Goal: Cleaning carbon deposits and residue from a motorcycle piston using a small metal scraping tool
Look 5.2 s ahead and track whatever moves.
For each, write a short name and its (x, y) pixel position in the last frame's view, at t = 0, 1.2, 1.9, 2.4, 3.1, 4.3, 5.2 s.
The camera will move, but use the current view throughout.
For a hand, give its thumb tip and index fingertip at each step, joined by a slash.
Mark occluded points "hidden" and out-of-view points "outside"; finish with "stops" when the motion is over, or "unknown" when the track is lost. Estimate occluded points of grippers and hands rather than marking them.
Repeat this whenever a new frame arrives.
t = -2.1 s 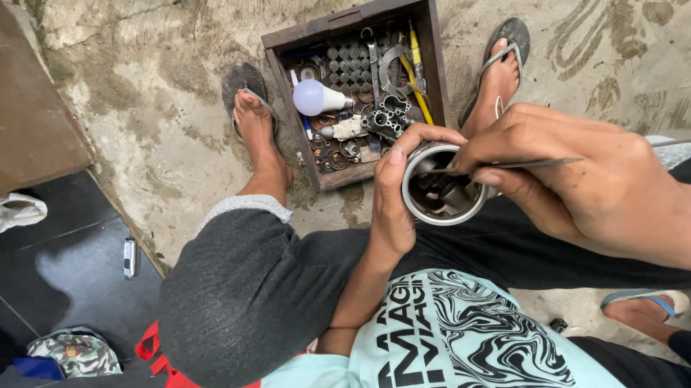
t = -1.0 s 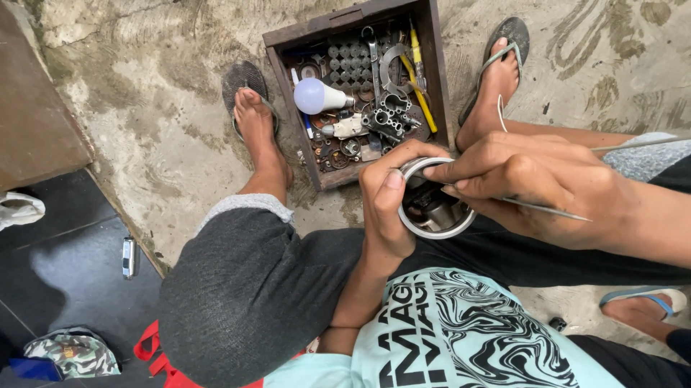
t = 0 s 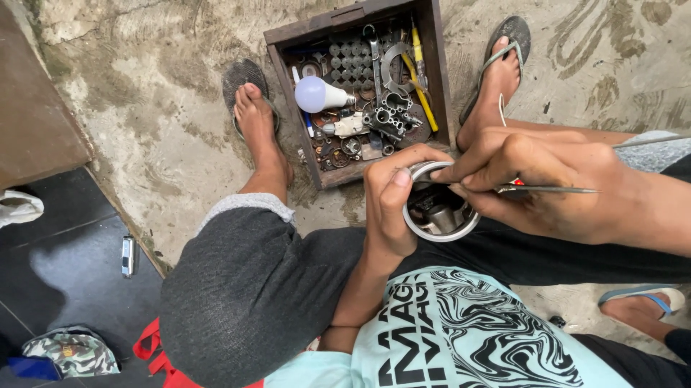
hollow cylindrical metal piston: (442, 200) (442, 202) (443, 201) (439, 200) (435, 199) (431, 189) (432, 188)
thin metal scraping tool: (512, 189) (514, 192) (524, 195) (515, 198) (510, 208) (499, 206) (496, 205)
left hand: (408, 184)/(454, 168) (409, 185)/(452, 169) (411, 184)/(453, 170) (409, 186)/(451, 168) (406, 183)/(454, 163) (411, 187)/(454, 148) (410, 177)/(449, 144)
right hand: (470, 201)/(490, 187) (467, 201)/(489, 189) (469, 194)/(497, 191) (464, 196)/(487, 191) (460, 210)/(472, 195) (456, 203)/(462, 192) (462, 204)/(469, 191)

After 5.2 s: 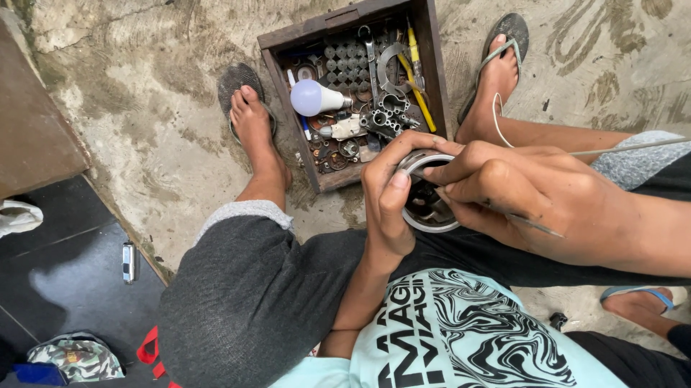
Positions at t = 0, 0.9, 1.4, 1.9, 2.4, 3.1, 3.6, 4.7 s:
left hand: (407, 182)/(447, 147) (406, 185)/(445, 147) (408, 180)/(448, 145) (405, 184)/(444, 145) (407, 185)/(446, 146) (386, 176)/(449, 157) stops
right hand: (460, 208)/(466, 195) (460, 211)/(463, 194) (456, 202)/(468, 193) (456, 206)/(467, 197) (459, 208)/(463, 192) (462, 212)/(477, 204) (461, 223)/(477, 209) (446, 215)/(465, 207)

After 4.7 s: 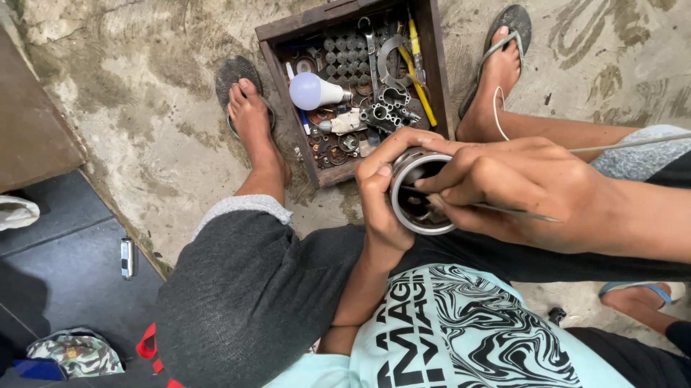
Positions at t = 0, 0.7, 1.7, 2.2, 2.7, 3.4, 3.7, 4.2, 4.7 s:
hollow cylindrical metal piston: (426, 193) (422, 197) (420, 193) (419, 190) stops
left hand: (391, 172)/(443, 146) (382, 172)/(437, 147) (383, 172)/(435, 142) (381, 170)/(434, 137) (377, 167)/(435, 140) (379, 165)/(433, 137) (374, 161)/(424, 133) (378, 160)/(427, 134) (378, 165)/(441, 143)
right hand: (446, 211)/(465, 202) (456, 217)/(470, 207) (449, 214)/(461, 202) (446, 205)/(461, 196) (442, 210)/(451, 195) (442, 210)/(458, 193) (437, 206)/(453, 195) (444, 202)/(456, 188) (440, 204)/(451, 191)

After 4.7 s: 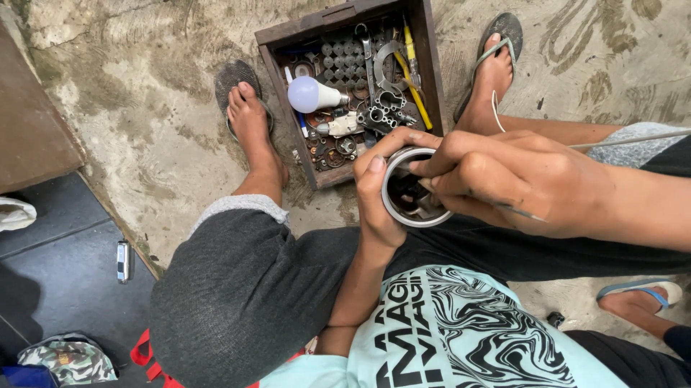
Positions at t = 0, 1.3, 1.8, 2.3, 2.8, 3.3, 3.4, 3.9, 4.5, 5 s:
hollow cylindrical metal piston: (418, 186) (431, 192) (429, 195) (435, 196) stops
thin metal scraping tool: (477, 198) (498, 188) (495, 191) (501, 191) (505, 179) (506, 180) (506, 179) (507, 173) (498, 178) (491, 193)
left hand: (380, 163)/(442, 143) (394, 168)/(450, 154) (392, 171)/(448, 155) (399, 170)/(453, 158) (402, 167)/(454, 156) (405, 167)/(454, 159) (405, 168)/(453, 160) (405, 166)/(455, 153) (404, 163)/(446, 152) (403, 166)/(448, 155)
right hand: (440, 202)/(451, 189) (467, 198)/(477, 186) (462, 202)/(472, 186) (465, 199)/(479, 185) (468, 191)/(476, 176) (465, 193)/(479, 175) (468, 193)/(479, 174) (468, 190)/(479, 175) (464, 192)/(475, 180) (461, 190)/(468, 181)

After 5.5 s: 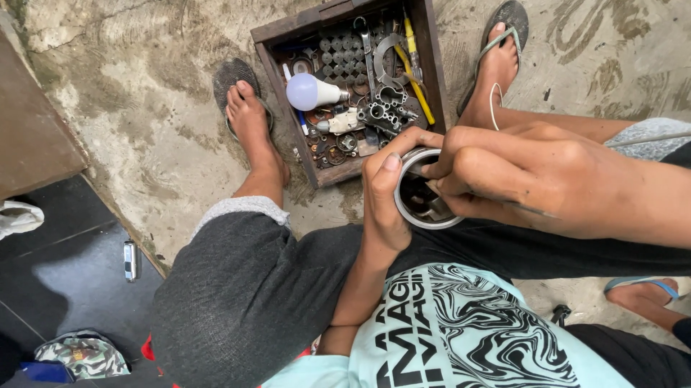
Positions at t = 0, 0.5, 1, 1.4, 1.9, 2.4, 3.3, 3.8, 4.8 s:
hollow cylindrical metal piston: (430, 189) (428, 186) (427, 184) (431, 171) (422, 162) (420, 161) (419, 160) stops
thin metal scraping tool: (484, 197) (487, 217) (490, 239) (493, 209) (475, 201) (472, 200) (468, 196) (463, 195) (460, 197)
left hand: (395, 168)/(448, 148) (392, 157)/(439, 137) (389, 162)/(432, 130) (390, 159)/(431, 122) (377, 154)/(424, 115) (375, 152)/(423, 113) (373, 150)/(420, 114) (370, 154)/(416, 113) (374, 169)/(416, 110)
right hand: (452, 196)/(471, 190) (443, 195)/(458, 190) (443, 225)/(478, 226) (436, 190)/(477, 185) (433, 194)/(449, 183) (430, 189)/(435, 176) (430, 190)/(433, 173) (432, 190)/(428, 171) (428, 188)/(426, 174)

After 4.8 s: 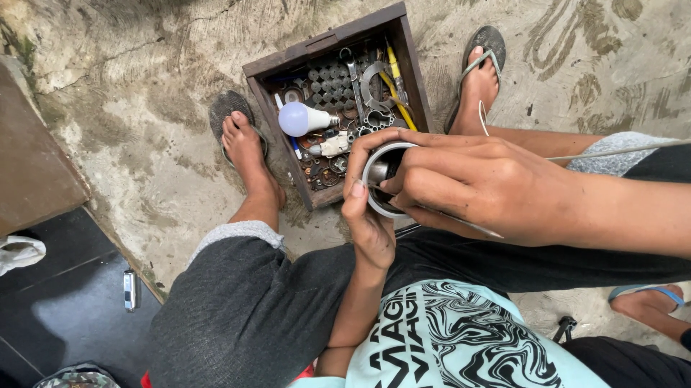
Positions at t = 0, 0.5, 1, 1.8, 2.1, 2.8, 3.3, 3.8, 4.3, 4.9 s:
hollow cylindrical metal piston: (398, 180) (395, 180) (393, 179) (397, 173) (398, 179) (400, 201) (396, 206) (395, 203) (390, 197) (386, 199)
thin metal scraping tool: (441, 213) (438, 212) (437, 214) (434, 207) (452, 207) (476, 231) (466, 245) (462, 236) (448, 224) (445, 231)
left hand: (361, 190)/(399, 134) (360, 191)/(394, 135) (358, 190)/(393, 133) (360, 184)/(393, 134) (393, 225)/(388, 134) (452, 211)/(387, 156) (443, 220)/(397, 152) (448, 212)/(392, 149) (438, 202)/(386, 147) (436, 205)/(385, 148)
right hand: (412, 206)/(408, 193) (406, 205)/(405, 190) (408, 206)/(402, 194) (407, 207)/(406, 192) (424, 207)/(407, 202) (433, 231)/(452, 227) (420, 233)/(451, 232) (417, 236)/(446, 233) (409, 227)/(431, 223) (408, 232)/(431, 226)

